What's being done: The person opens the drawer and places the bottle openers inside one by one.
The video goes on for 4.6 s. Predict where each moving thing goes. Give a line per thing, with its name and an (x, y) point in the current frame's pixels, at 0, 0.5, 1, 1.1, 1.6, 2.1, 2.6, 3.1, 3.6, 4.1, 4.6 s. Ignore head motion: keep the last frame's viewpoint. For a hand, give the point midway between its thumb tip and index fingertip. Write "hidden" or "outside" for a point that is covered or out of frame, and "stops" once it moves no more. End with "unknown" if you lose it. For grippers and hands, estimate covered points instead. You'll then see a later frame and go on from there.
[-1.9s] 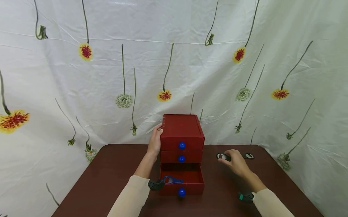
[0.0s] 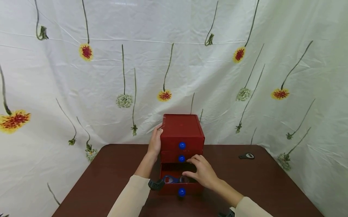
right hand: (177, 169) (185, 166) (199, 160) (203, 159) (222, 150) (235, 148) (241, 156) stops

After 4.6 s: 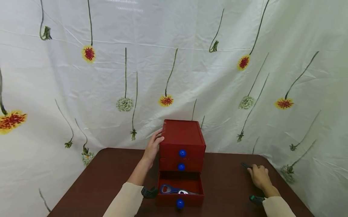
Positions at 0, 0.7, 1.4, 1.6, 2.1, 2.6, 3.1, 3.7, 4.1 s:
dark green bottle opener: (248, 167) (229, 160) (212, 166) (212, 167) (196, 176) (184, 175) (183, 185) stops
right hand: (242, 167) (222, 160) (206, 166) (205, 168) (192, 176) (180, 176) (179, 175) (179, 178) (178, 191)

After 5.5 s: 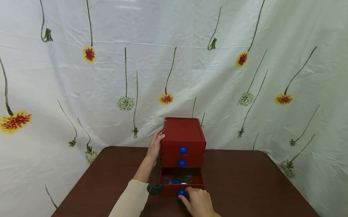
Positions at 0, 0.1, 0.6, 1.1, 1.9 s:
right hand: (175, 195) (175, 194) (175, 188) (175, 183) unknown

